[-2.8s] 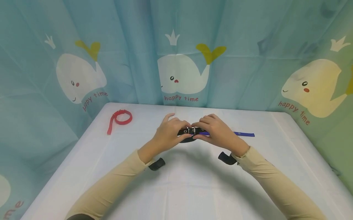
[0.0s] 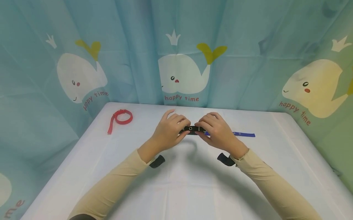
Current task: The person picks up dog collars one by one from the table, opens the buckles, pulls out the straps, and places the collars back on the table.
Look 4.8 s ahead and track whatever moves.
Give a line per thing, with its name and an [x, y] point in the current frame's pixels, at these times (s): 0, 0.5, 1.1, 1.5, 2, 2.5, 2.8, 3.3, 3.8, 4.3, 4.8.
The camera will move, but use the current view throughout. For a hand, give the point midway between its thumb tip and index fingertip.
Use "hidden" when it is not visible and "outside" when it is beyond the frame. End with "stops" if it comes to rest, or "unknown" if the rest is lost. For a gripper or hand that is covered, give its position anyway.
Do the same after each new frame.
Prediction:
black dog collar: [192, 130] [192, 129] [192, 129] [191, 130] [191, 131] [190, 134] [193, 145] [194, 143] [210, 143] [202, 131] [203, 143]
left hand: [189, 129] [189, 129] [188, 128] [188, 129] [190, 129] [188, 127] [190, 128] [192, 128] [186, 124] [162, 130] [162, 142]
right hand: [195, 130] [197, 130] [198, 129] [198, 129] [198, 131] [200, 132] [198, 132] [194, 130] [198, 125] [225, 132] [239, 143]

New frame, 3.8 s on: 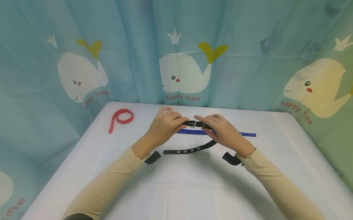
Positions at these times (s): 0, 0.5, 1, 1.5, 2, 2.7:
black dog collar: [211, 143] [203, 130] [204, 143] [205, 143] stops
left hand: [186, 124] [162, 129] [162, 141] [166, 142] [171, 142] [158, 133]
right hand: [199, 124] [226, 132] [240, 143] [242, 144] [242, 144] [211, 126]

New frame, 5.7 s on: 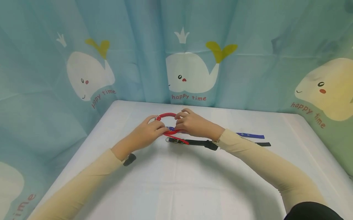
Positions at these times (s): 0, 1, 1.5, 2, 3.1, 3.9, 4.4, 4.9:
red dog collar: [169, 126] [183, 132] [182, 133] [185, 133] [190, 128] [191, 127] stops
left hand: [164, 134] [178, 133] [182, 133] [184, 132] [185, 131] [187, 134] [188, 135] [189, 137]
right hand: [177, 132] [184, 134] [185, 134] [189, 135] [192, 130] stops

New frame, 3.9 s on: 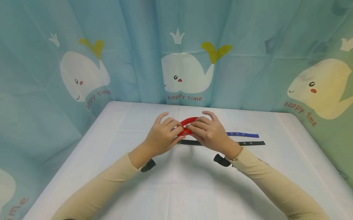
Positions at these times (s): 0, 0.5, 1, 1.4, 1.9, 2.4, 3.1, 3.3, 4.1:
red dog collar: [187, 127] [188, 126] [189, 126] [190, 127] [189, 129] [190, 128] [189, 138] [191, 138] [185, 139]
left hand: [183, 133] [184, 135] [185, 137] [185, 138] [186, 137] [187, 148] [183, 139] [185, 139] [186, 139]
right hand: [188, 130] [190, 129] [191, 130] [192, 131] [189, 133] [195, 130] [196, 140] [192, 140] [201, 134]

